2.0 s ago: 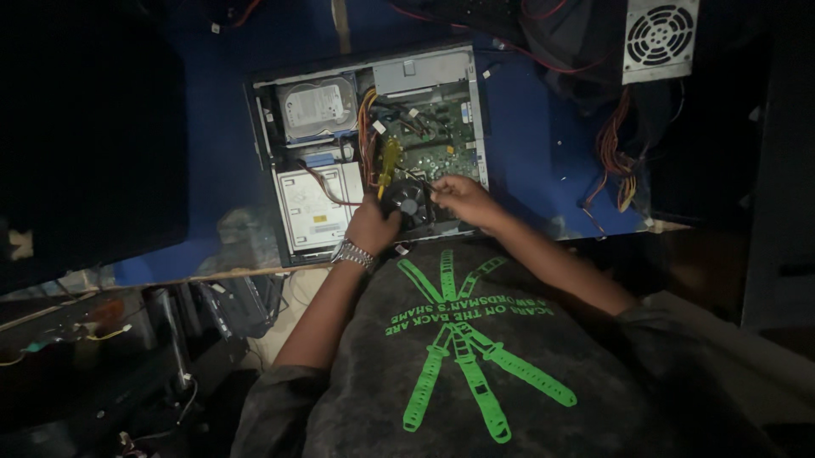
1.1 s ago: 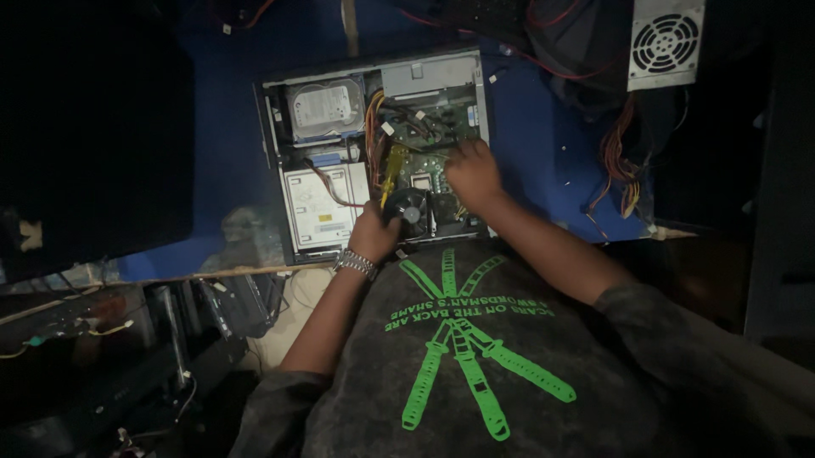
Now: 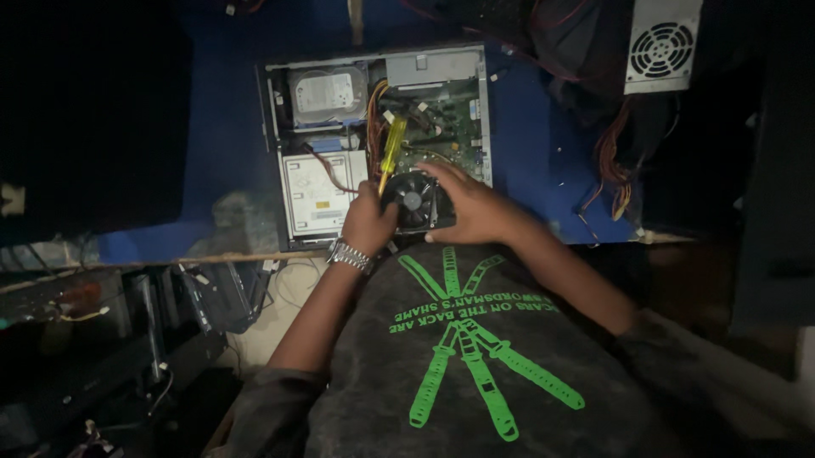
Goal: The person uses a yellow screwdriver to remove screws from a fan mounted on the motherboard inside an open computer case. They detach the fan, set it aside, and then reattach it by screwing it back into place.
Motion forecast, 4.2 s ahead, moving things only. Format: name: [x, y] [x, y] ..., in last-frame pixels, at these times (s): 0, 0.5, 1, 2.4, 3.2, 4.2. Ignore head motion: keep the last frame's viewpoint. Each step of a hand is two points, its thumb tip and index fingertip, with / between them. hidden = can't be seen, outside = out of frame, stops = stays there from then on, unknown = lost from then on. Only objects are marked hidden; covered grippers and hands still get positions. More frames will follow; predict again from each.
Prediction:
yellow screwdriver: [387, 168] [399, 175] [331, 182] [333, 188] [335, 192] [341, 194]
black CPU cooling fan: [414, 201] [429, 194] [444, 187] [431, 170] [427, 174] [434, 173]
left hand: [399, 202]/[377, 186] [403, 197]/[381, 193] [335, 191]/[332, 167] [347, 187]/[337, 163] [346, 185]/[338, 162] [353, 188]/[343, 165]
right hand: [433, 240]/[423, 163] [430, 224]/[436, 156] [445, 215]/[447, 155] [450, 195]/[429, 137] stops

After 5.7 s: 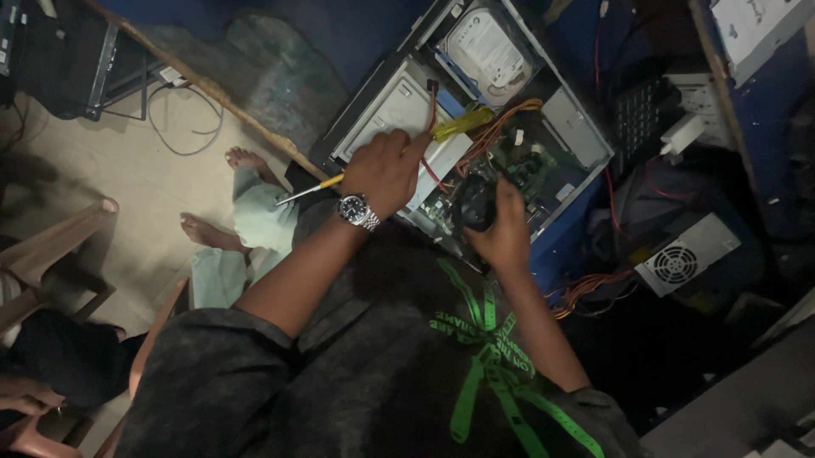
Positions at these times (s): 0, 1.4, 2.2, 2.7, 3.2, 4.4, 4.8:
yellow screwdriver: [397, 153] [578, 294] [548, 275] [540, 274] [534, 275] [539, 306] [536, 302]
black CPU cooling fan: [475, 202] [488, 216] stops
left hand: [415, 161]/[428, 133] [545, 284]/[562, 279] [510, 263]/[524, 260] [507, 264]/[528, 257] [490, 252]/[511, 251] [512, 287]/[524, 280] [529, 304]/[556, 290]
right hand: [465, 231]/[501, 174] [588, 307]/[612, 297] [554, 294]/[575, 278] [544, 293]/[566, 275] [546, 311]/[582, 296] [557, 354]/[588, 332] [536, 309]/[554, 304]

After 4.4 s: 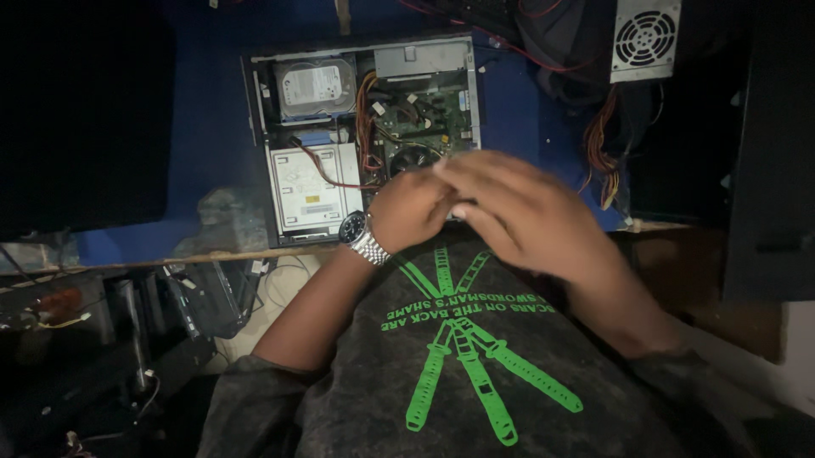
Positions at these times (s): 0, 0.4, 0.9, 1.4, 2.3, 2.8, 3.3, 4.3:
yellow screwdriver: [456, 195] [466, 193] [456, 186] [465, 175] [455, 212] [440, 167] [401, 122] [406, 116]
left hand: [458, 200]/[463, 186] [470, 199]/[474, 168] [469, 198]/[470, 158] [458, 198]/[468, 169] [472, 214]/[483, 194] [460, 184]/[478, 165] [418, 138]/[435, 116] [421, 135]/[440, 114]
right hand: [468, 217]/[457, 177] [459, 199]/[485, 180] [454, 210]/[462, 161] [463, 211]/[483, 177] [450, 229]/[459, 196] [473, 180]/[474, 147] [403, 117]/[408, 77] [405, 113]/[410, 74]

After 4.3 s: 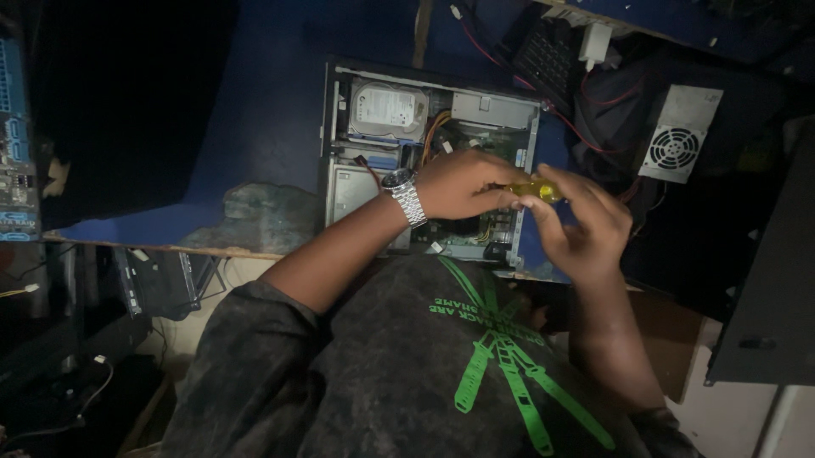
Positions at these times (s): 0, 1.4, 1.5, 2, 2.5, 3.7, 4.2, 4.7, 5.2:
yellow screwdriver: [514, 190] [527, 198] [527, 196] [521, 190] [511, 192] [487, 195] [493, 195] [467, 177] [485, 176]
left hand: [516, 205]/[532, 189] [452, 228]/[456, 225] [452, 227]/[456, 226] [452, 230]/[452, 229] [451, 227]/[451, 228] [455, 231]/[464, 221] [451, 184]/[463, 176] [470, 186]/[477, 168] [503, 189]/[497, 183]
right hand: [528, 195]/[547, 168] [564, 212]/[572, 193] [561, 206]/[570, 187] [553, 195]/[557, 178] [546, 200]/[546, 185] [492, 190]/[517, 201] [490, 184]/[519, 203] [471, 164]/[494, 180] [485, 189]/[487, 158]

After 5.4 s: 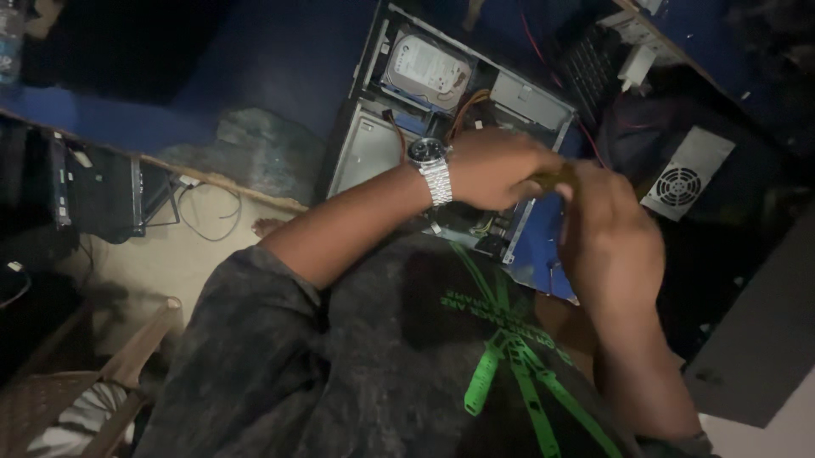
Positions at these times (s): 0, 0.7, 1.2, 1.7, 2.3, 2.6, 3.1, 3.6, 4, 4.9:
yellow screwdriver: [542, 179] [555, 185] [558, 183] [561, 184] [561, 190] [554, 184] [548, 177] [543, 182] [547, 176] [544, 188]
left hand: [537, 192]/[554, 183] [550, 189]/[563, 170] [539, 192]/[543, 165] [528, 177]/[570, 118] [529, 194]/[554, 164] [537, 185]/[557, 156] [534, 187]/[550, 171] [536, 194]/[545, 174] [523, 194]/[540, 170] [514, 181]/[542, 150]
right hand: [564, 183]/[578, 167] [574, 177]/[597, 198] [561, 173]/[587, 194] [568, 206]/[585, 182] [583, 222]/[593, 191] [548, 176]/[578, 188] [536, 172]/[566, 179] [535, 174]/[563, 178] [542, 179]/[570, 180] [564, 224]/[592, 197]

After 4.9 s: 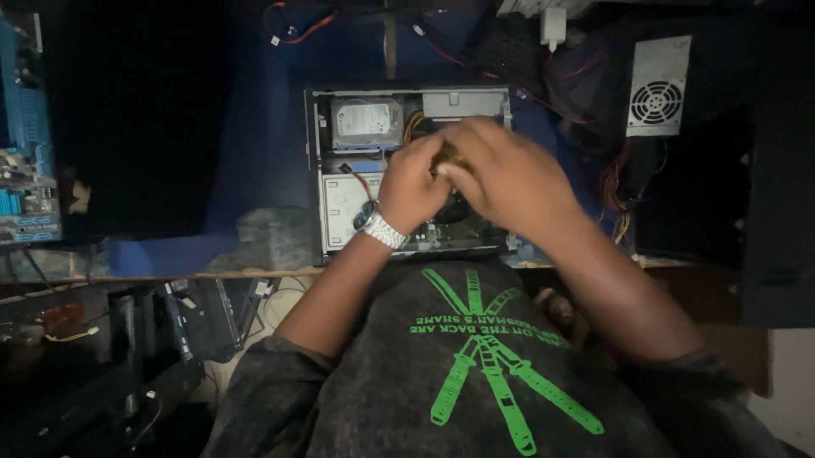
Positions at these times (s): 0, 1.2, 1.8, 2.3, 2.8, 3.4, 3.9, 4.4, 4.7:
yellow screwdriver: [448, 156] [443, 174] [446, 173] [451, 169] [458, 166] [458, 155] [452, 154] [454, 211] [458, 213]
left hand: [447, 167]/[453, 130] [456, 174]/[455, 151] [465, 182]/[461, 145] [459, 178]/[462, 166] [460, 175]/[456, 152] [462, 175]/[457, 138] [446, 168]/[456, 151] [454, 224]/[461, 200] [458, 226]/[466, 205]
right hand: [442, 172]/[456, 141] [448, 190]/[440, 162] [454, 197]/[452, 166] [454, 190]/[450, 158] [437, 162]/[477, 167] [452, 150]/[468, 139] [431, 173]/[443, 139] [446, 221]/[456, 194] [453, 220]/[461, 192]

